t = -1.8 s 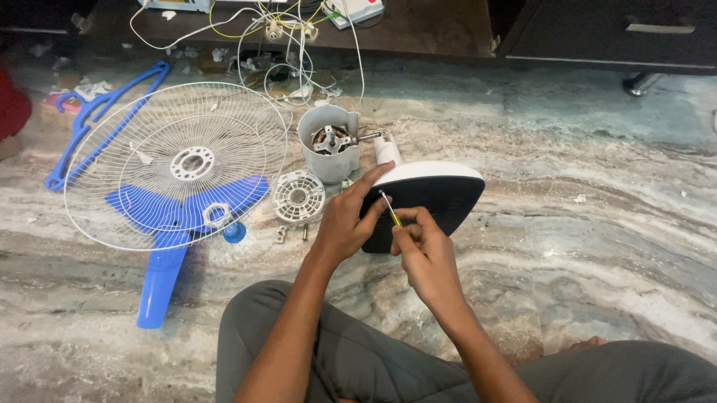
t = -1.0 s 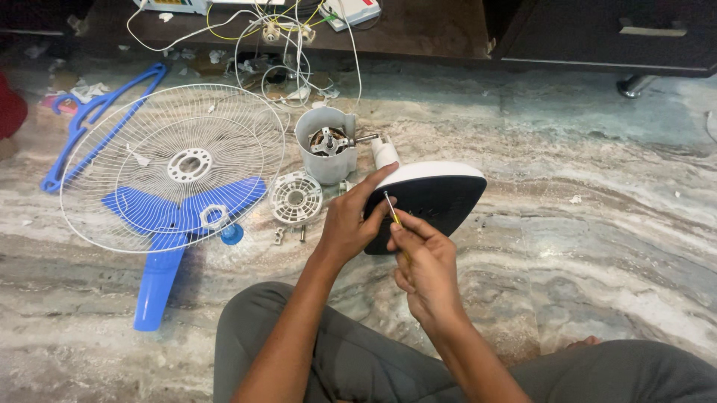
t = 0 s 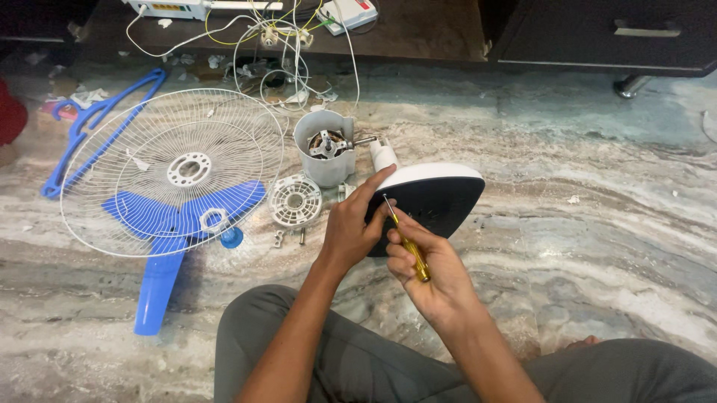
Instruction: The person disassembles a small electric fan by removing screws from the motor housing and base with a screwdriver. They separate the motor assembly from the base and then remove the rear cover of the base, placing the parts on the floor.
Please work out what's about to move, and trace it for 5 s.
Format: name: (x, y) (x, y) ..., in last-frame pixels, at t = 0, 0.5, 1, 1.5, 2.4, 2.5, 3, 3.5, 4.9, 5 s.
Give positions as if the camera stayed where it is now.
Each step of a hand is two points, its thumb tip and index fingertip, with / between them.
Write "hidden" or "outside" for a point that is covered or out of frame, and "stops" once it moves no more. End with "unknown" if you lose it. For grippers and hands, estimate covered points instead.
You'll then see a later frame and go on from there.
yellow-handled screwdriver: (408, 241) (389, 202) (411, 239) (391, 205) (406, 227) (393, 204) (412, 237) (410, 229) (405, 220) (406, 221)
left hand: (394, 204)/(392, 164) (391, 203)/(392, 162) (394, 206)/(392, 165) (393, 205)/(391, 164) (395, 200)/(394, 159) (394, 203)/(392, 163) (397, 202)/(395, 162) (394, 200)/(391, 159) (381, 192)/(388, 160) (380, 194)/(388, 162)
right hand: (405, 225)/(392, 211) (400, 239)/(393, 209) (411, 227)/(395, 221) (405, 244)/(397, 211) (398, 228)/(398, 208) (400, 229)/(394, 210) (419, 216)/(406, 222) (403, 230)/(398, 212) (413, 218)/(413, 205) (415, 219)/(402, 216)

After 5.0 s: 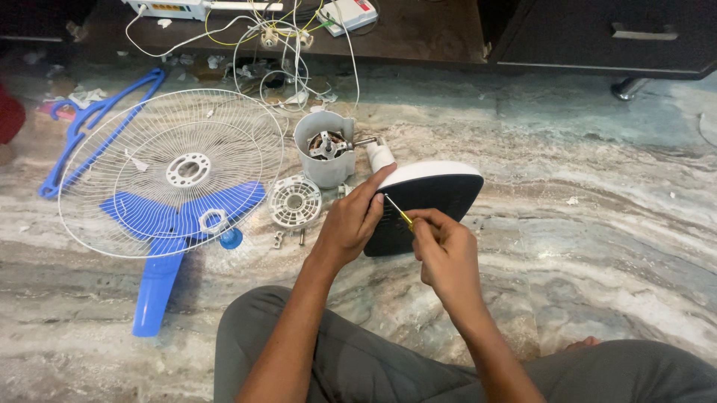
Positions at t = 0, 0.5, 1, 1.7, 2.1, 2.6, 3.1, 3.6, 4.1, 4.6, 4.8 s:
yellow-handled screwdriver: (408, 222) (394, 206) (408, 222) (413, 226) (400, 211) (411, 226) (411, 223) (436, 215) (448, 211) stops
black vented base cover: (426, 204) (425, 203) (426, 202) (428, 197) (426, 203) (429, 201) (427, 200) (444, 197) (457, 198) stops
small base screw: (385, 195) (385, 194) (387, 195) (387, 197) (387, 196) (390, 196) (386, 195) (404, 201) (410, 202) stops
left hand: (382, 195)/(390, 163) (387, 198)/(389, 164) (387, 200)/(391, 164) (388, 200)/(392, 163) (386, 200)/(391, 163) (388, 199)/(393, 163) (385, 199)/(390, 162) (401, 210)/(402, 167) (407, 216)/(409, 171) stops
right hand: (417, 220)/(403, 217) (406, 234)/(397, 214) (414, 221)/(407, 216) (404, 227)/(407, 205) (409, 224)/(409, 210) (396, 231)/(410, 208) (415, 234)/(405, 209) (401, 210)/(412, 208) (413, 205)/(415, 204) stops

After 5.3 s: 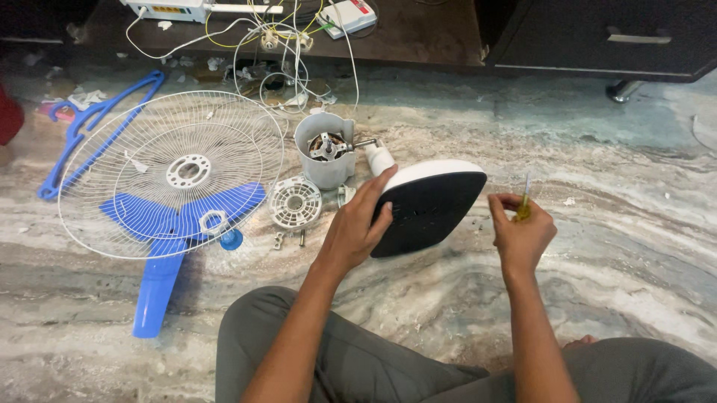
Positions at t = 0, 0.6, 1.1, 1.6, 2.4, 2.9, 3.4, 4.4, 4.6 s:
yellow-handled screwdriver: (523, 207) (511, 230) (504, 186) (488, 186) (451, 170) hidden hidden (495, 218) (491, 221)
white fan base: (426, 170) (413, 165) (411, 163) (411, 166) (403, 163) (406, 167) (411, 167) (431, 211) (431, 211)
black vented base cover: (428, 213) (415, 212) (415, 212) (415, 211) (416, 201) (419, 206) (420, 210) (442, 276) (467, 259)
small base screw: (491, 196) (489, 231) hidden hidden hidden hidden hidden hidden hidden
left hand: (390, 205)/(393, 165) (371, 199)/(377, 170) (378, 200)/(373, 172) (383, 202)/(365, 176) (421, 207)/(415, 165) (421, 209)/(415, 165) (422, 214)/(418, 170) (409, 262)/(404, 245) (415, 268)/(407, 259)
right hand: (494, 198)/(498, 200) (490, 230)/(496, 231) (479, 177)/(491, 172) (480, 188)/(476, 177) (480, 183)/(451, 166) (495, 194)/(452, 176) (490, 213)/(457, 192) (476, 222)/(487, 225) (476, 221)/(486, 236)

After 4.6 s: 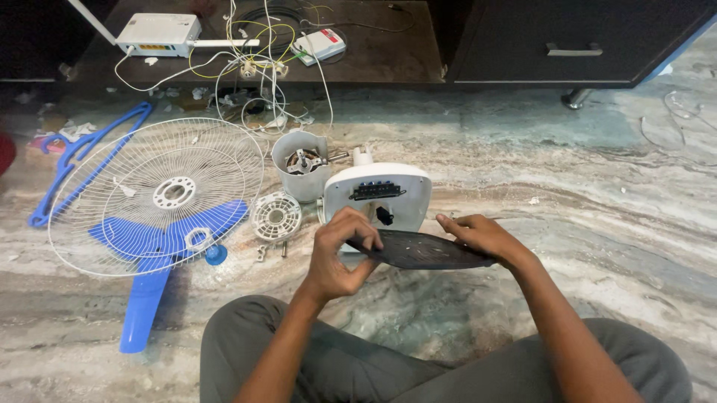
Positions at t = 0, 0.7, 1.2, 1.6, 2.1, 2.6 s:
yellow-handled screwdriver: (453, 218) (608, 193) (539, 225) (534, 257) (548, 228) (445, 217)
black vented base cover: (423, 250) (521, 213) (504, 192) (503, 214) (499, 215) (494, 219)
left hand: (372, 258)/(363, 249) (328, 215)/(329, 206) (348, 214)/(331, 192) (333, 211)/(328, 197) (332, 209)/(330, 196) (337, 202)/(330, 192)
right hand: (437, 218)/(451, 234) (580, 183)/(585, 179) (532, 215)/(536, 213) (529, 239)/(534, 243) (526, 224)/(534, 225) (440, 210)/(446, 204)

